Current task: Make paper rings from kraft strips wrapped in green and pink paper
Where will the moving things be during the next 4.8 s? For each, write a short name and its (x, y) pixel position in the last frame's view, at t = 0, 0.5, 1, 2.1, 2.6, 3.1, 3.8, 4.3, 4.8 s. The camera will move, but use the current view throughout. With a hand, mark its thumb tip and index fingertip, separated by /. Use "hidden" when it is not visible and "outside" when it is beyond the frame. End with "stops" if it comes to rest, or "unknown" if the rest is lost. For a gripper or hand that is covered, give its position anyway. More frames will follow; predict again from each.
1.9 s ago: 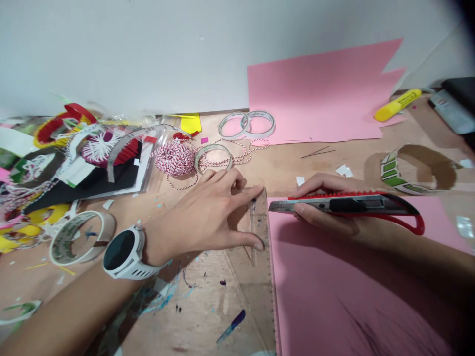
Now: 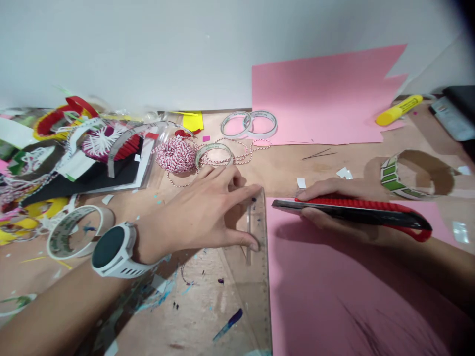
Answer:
red utility knife: (356, 213) (348, 216) (349, 217) hidden outside stops
clear plastic set square: (243, 259) (221, 283) (221, 283) (221, 257) (250, 249) (330, 267) (316, 258) (320, 292) (175, 350)
pink paper sheet: (367, 287) (367, 287) (367, 287) (367, 287) (367, 287) (367, 287) (367, 287) (367, 287) (372, 309)
left hand: (259, 249)/(260, 192) (271, 279)/(259, 231) (277, 282)/(263, 231) (243, 248)/(222, 199) (231, 201)/(239, 174) (290, 252)/(272, 229) (297, 327)/(294, 250) (279, 318)/(282, 247) (113, 279)/(140, 230)
right hand: (306, 217)/(301, 204) (304, 221)/(295, 211) (305, 225)/(299, 217) unknown

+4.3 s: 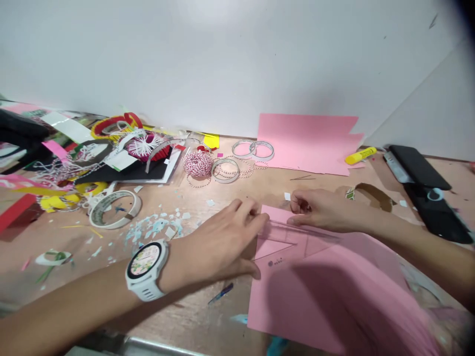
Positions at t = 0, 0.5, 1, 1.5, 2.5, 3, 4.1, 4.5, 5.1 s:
clear plastic set square: (286, 247) (209, 253) (232, 184) (251, 241) (275, 234) (275, 229) (280, 225) (284, 223) (284, 223)
pink paper sheet: (334, 279) (327, 288) (317, 256) (300, 262) (268, 257) (270, 250) stops
left hand: (260, 275)/(268, 229) (180, 216)/(192, 197) (241, 171)/(242, 166) (251, 143)/(249, 145) (295, 215)/(279, 198) (294, 214)/(278, 199) (296, 209)/(282, 197) (299, 207)/(285, 196) (298, 206)/(289, 194)
right hand: (289, 221)/(300, 215) (287, 222)/(298, 224) (317, 179)/(317, 190) (338, 182)/(334, 195) (309, 206)/(312, 209) (339, 196)/(340, 198) (303, 190)/(305, 184) (303, 190)/(305, 185) (303, 196)/(304, 184)

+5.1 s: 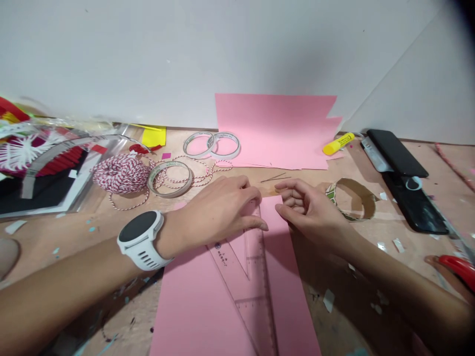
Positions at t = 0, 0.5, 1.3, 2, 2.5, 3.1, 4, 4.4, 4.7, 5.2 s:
clear plastic set square: (245, 265) (246, 265) (249, 265) (254, 264) (254, 267) (255, 266) (264, 251) (266, 249) stops
left hand: (269, 226)/(258, 207) (268, 225)/(253, 206) (267, 296)/(262, 208) (271, 293)/(268, 207) (273, 287)/(266, 207) (278, 268)/(254, 217) (264, 271)/(267, 205) (265, 267)/(267, 209) (266, 267)/(267, 209) (264, 257)/(268, 195)
right hand: (275, 208)/(277, 190) (275, 208)/(275, 191) (277, 207)/(278, 190) (278, 207)/(278, 192) (281, 208)/(279, 199) stops

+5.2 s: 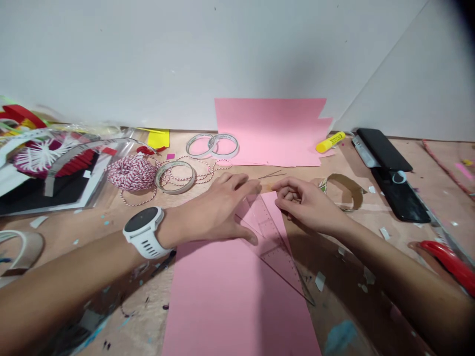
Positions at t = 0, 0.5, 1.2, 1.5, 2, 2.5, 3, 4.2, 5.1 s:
clear plastic set square: (261, 233) (259, 239) (267, 240) (268, 241) (266, 243) (271, 258) (272, 255) (283, 252) (283, 251)
left hand: (261, 242)/(264, 188) (270, 224)/(275, 194) (280, 262)/(278, 198) (281, 265)/(282, 200) (275, 245)/(266, 192) (288, 266)/(266, 218) (282, 257)/(272, 212) stops
right hand: (277, 202)/(274, 193) (278, 202)/(274, 193) (277, 201)/(276, 190) (278, 199)/(277, 189) (283, 201)/(281, 196) (285, 204)/(280, 196) (278, 213)/(278, 194) (283, 210)/(283, 196) (283, 208)/(283, 196)

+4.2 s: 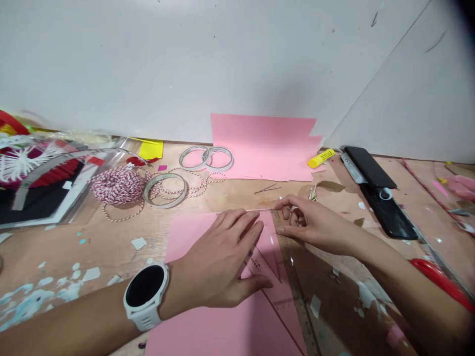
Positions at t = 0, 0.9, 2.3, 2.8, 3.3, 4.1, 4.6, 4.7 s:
left hand: (273, 283)/(267, 230) (274, 281)/(268, 230) (273, 285)/(268, 230) (277, 298)/(265, 232) (276, 289)/(265, 229) stops

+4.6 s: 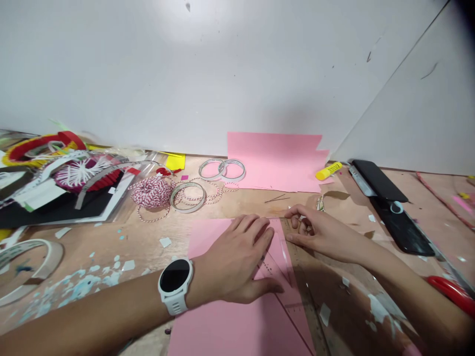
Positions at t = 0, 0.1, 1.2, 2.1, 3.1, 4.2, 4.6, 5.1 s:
clear plastic set square: (288, 282) (288, 281) (286, 281) (246, 268) (257, 272) (267, 274) stops
right hand: (287, 232)/(285, 221) (288, 232)/(285, 221) (287, 235)/(286, 222) (286, 231)/(281, 220) (281, 226)/(280, 217) stops

